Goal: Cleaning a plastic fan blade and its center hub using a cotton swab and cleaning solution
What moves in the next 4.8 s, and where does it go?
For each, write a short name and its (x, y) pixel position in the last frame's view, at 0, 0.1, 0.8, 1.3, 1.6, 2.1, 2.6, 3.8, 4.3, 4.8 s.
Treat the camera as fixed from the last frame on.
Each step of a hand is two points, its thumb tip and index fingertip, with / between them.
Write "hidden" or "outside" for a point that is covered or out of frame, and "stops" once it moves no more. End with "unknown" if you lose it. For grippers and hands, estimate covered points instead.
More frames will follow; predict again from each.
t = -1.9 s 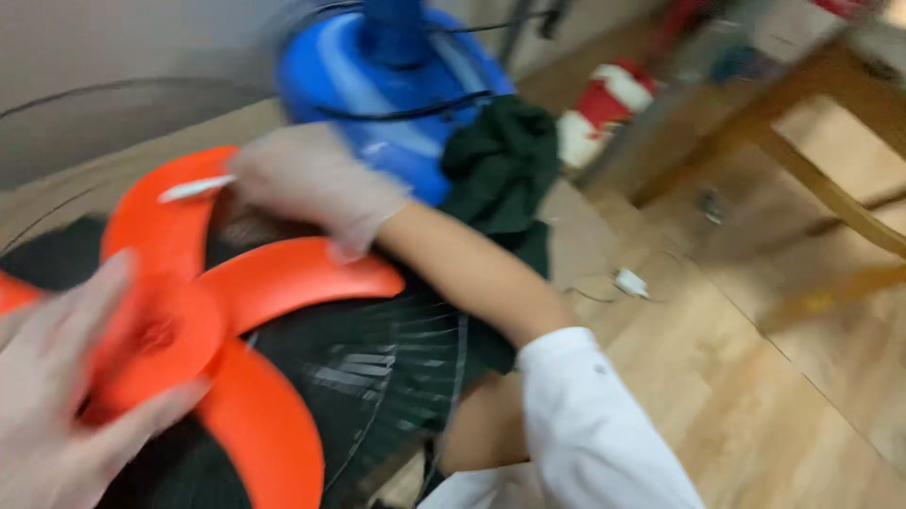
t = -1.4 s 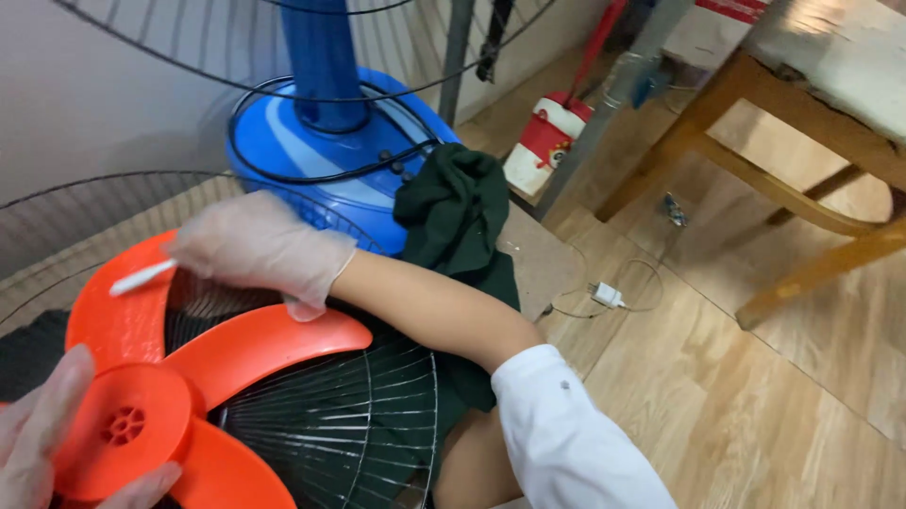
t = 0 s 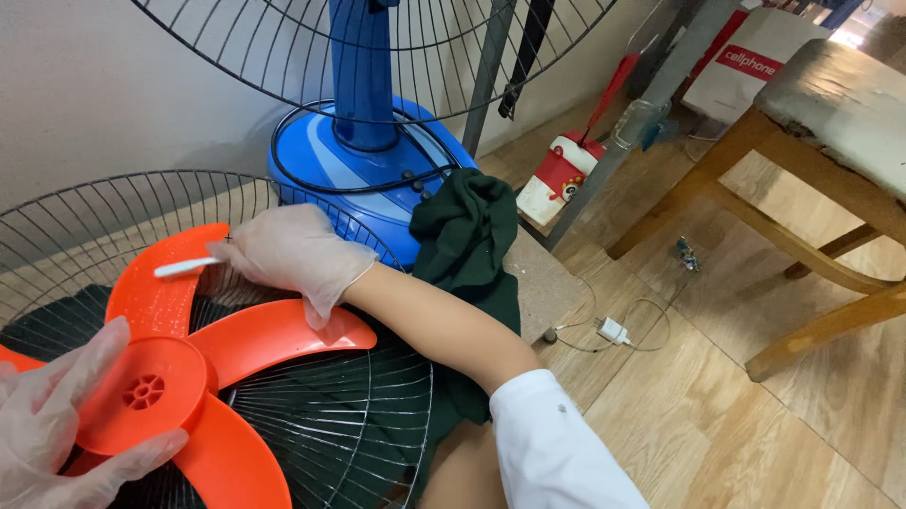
orange plastic fan blade: (143, 392) (142, 390) (128, 383) (118, 389) (116, 386) (116, 385) (110, 389) (110, 392) (112, 389) (110, 401)
small white toothbrush: (195, 264) (197, 257) (192, 247) (181, 276) (199, 244) (195, 241) (194, 243) (184, 213) (191, 225) (191, 222)
left hand: (161, 457)/(114, 330) (160, 457)/(109, 332) (150, 436)/(94, 328) (137, 448)/(90, 336) (131, 448)/(82, 332) (131, 450)/(79, 327) (130, 448)/(71, 329) (150, 439)/(58, 318) (162, 426)/(45, 314) (160, 404)/(24, 285)
right hand: (228, 251)/(234, 250) (279, 278)/(231, 240) (216, 234)/(254, 245) (198, 260)/(258, 265) (211, 230)/(276, 250) (206, 229)/(278, 249) (213, 232)/(280, 253) (200, 202)/(239, 207) (215, 213)/(241, 219) (216, 213)/(243, 221)

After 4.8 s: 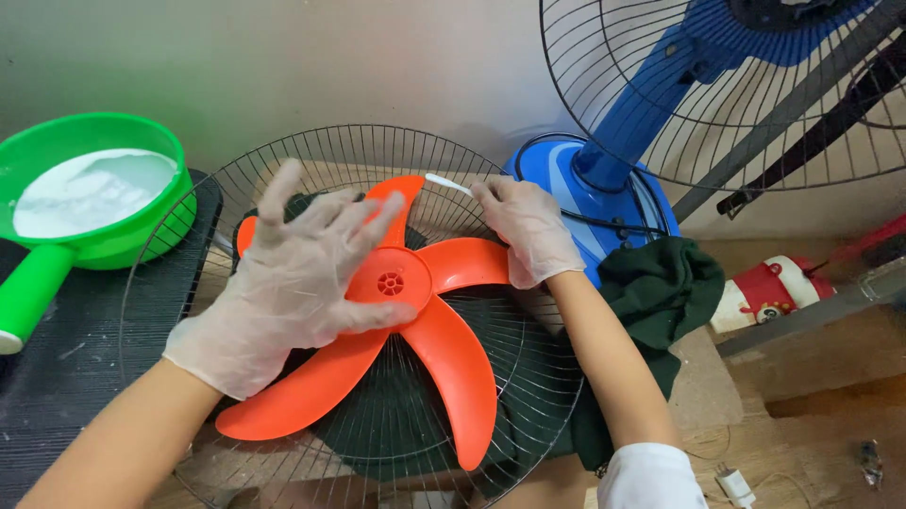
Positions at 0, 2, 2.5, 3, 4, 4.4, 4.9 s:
orange plastic fan blade: (391, 284) (379, 310) (379, 310) (379, 310) (378, 295) (369, 301) (363, 282)
small white toothbrush: (454, 185) (431, 211) (442, 198) (453, 185) (451, 206) (450, 206) (450, 195)
right hand: (478, 187)/(484, 201) (454, 206)/(469, 219) (467, 206)/(479, 217) (477, 182)/(487, 199) (475, 197)/(484, 215) (473, 199)/(482, 215) (477, 191)/(484, 210)

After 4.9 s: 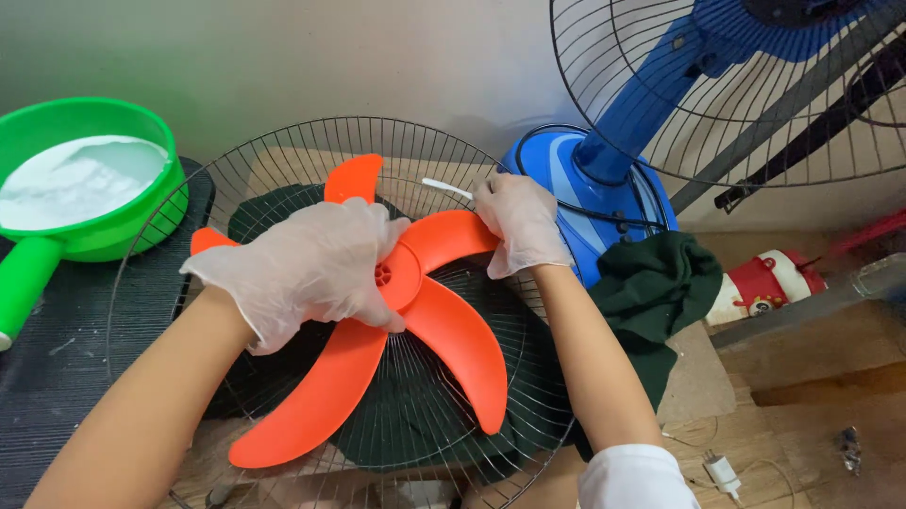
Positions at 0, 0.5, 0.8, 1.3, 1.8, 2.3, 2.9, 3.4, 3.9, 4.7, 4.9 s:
small white toothbrush: (454, 189) (480, 139) (450, 175) (447, 187) (423, 211) (424, 208) (477, 146) (435, 178) (424, 196) (410, 192) (426, 185)
left hand: (405, 330)/(386, 258) (425, 285)/(379, 205) (438, 296)/(375, 241) (435, 305)/(370, 260) (384, 299)/(349, 270) (392, 309)/(353, 262) (394, 326)/(353, 243) (392, 326)/(361, 230) (391, 325)/(352, 247) (397, 323)/(360, 226) (401, 322)/(366, 229)
right hand: (482, 186)/(488, 204) (500, 140)/(515, 178) (466, 165)/(498, 186) (463, 186)/(480, 196) (440, 208)/(448, 219) (439, 202)/(454, 217) (493, 151)/(516, 176) (452, 181)/(473, 208) (446, 191)/(473, 220) (433, 198)/(449, 217) (445, 190)/(460, 220)

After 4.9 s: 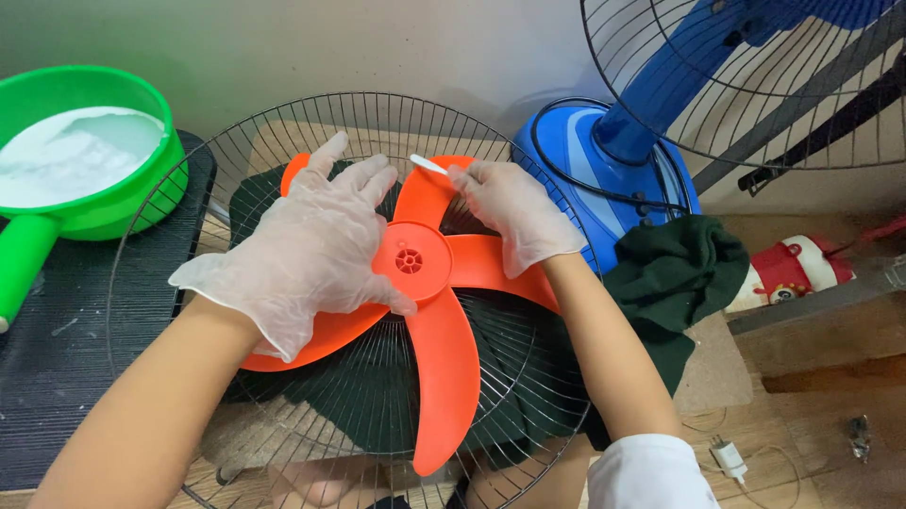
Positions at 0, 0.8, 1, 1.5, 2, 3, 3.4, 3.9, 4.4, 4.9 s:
small white toothbrush: (435, 167) (425, 205) (442, 178) (419, 195) (421, 200) (460, 184) (473, 173) (456, 184) (444, 198) (437, 196)
left hand: (407, 311)/(371, 212) (400, 308)/(377, 204) (401, 307)/(378, 206) (401, 308)/(382, 201) (403, 307)/(380, 203) (401, 310)/(388, 203) (403, 310)/(382, 217) (402, 316)/(361, 262) (407, 318)/(363, 262) (399, 309)/(387, 228)
right hand: (455, 173)/(470, 204) (439, 204)/(449, 220) (461, 178)/(477, 206) (432, 195)/(440, 218) (438, 199)/(451, 222) (478, 184)/(511, 212) (488, 175)/(513, 202) (474, 189)/(485, 206) (460, 196)/(487, 224) (457, 196)/(480, 227)

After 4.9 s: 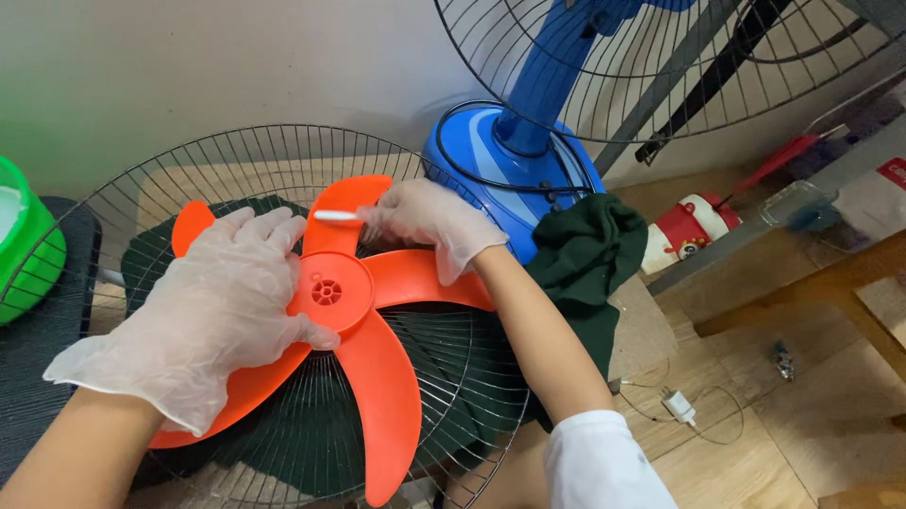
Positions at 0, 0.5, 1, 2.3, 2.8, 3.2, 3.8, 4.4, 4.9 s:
small white toothbrush: (344, 216) (344, 228) (357, 237) (336, 187) (328, 204) (347, 211) (318, 212) (314, 215) (325, 209)
left hand: (322, 337)/(295, 258) (318, 338)/(292, 240) (320, 344)/(294, 236) (320, 336)/(267, 286) (323, 339)/(264, 287) (321, 336)/(268, 265) (327, 338)/(269, 271) (320, 337)/(263, 286) (328, 334)/(264, 295)
right hand: (364, 213)/(394, 239) (360, 221)/(393, 242) (367, 225)/(409, 246) (359, 190)/(390, 220) (351, 203)/(385, 236) (362, 208)/(394, 238) (343, 207)/(363, 237) (337, 213)/(356, 240) (348, 206)/(379, 234)

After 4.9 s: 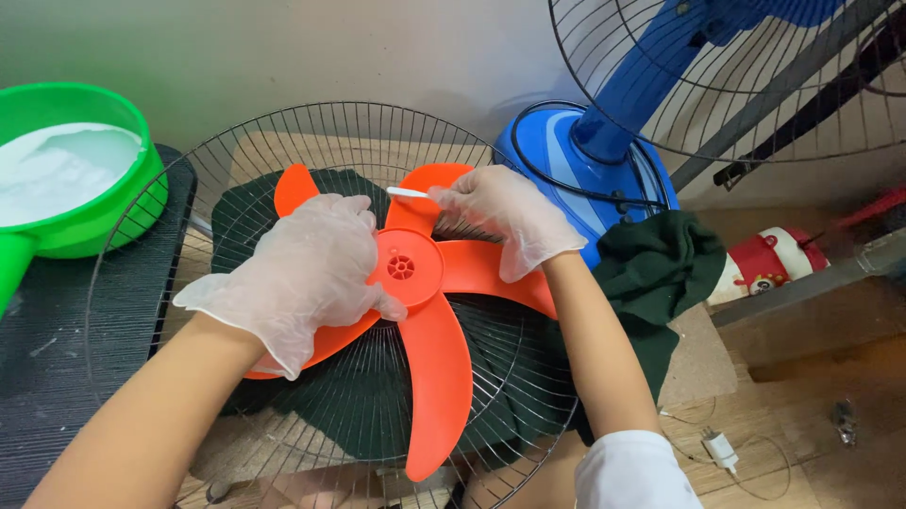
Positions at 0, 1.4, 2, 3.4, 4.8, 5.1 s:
small white toothbrush: (413, 194) (407, 216) (412, 221) (461, 188) (440, 201) (477, 178)
left hand: (400, 314)/(346, 267) (393, 307)/(365, 246) (387, 308)/(362, 247) (395, 313)/(356, 251) (408, 312)/(374, 239) (407, 311)/(376, 239)
right hand: (436, 194)/(460, 225) (432, 214)/(435, 227) (435, 222)/(437, 229) (487, 196)/(495, 216) (461, 203)/(477, 226) (491, 183)/(509, 208)

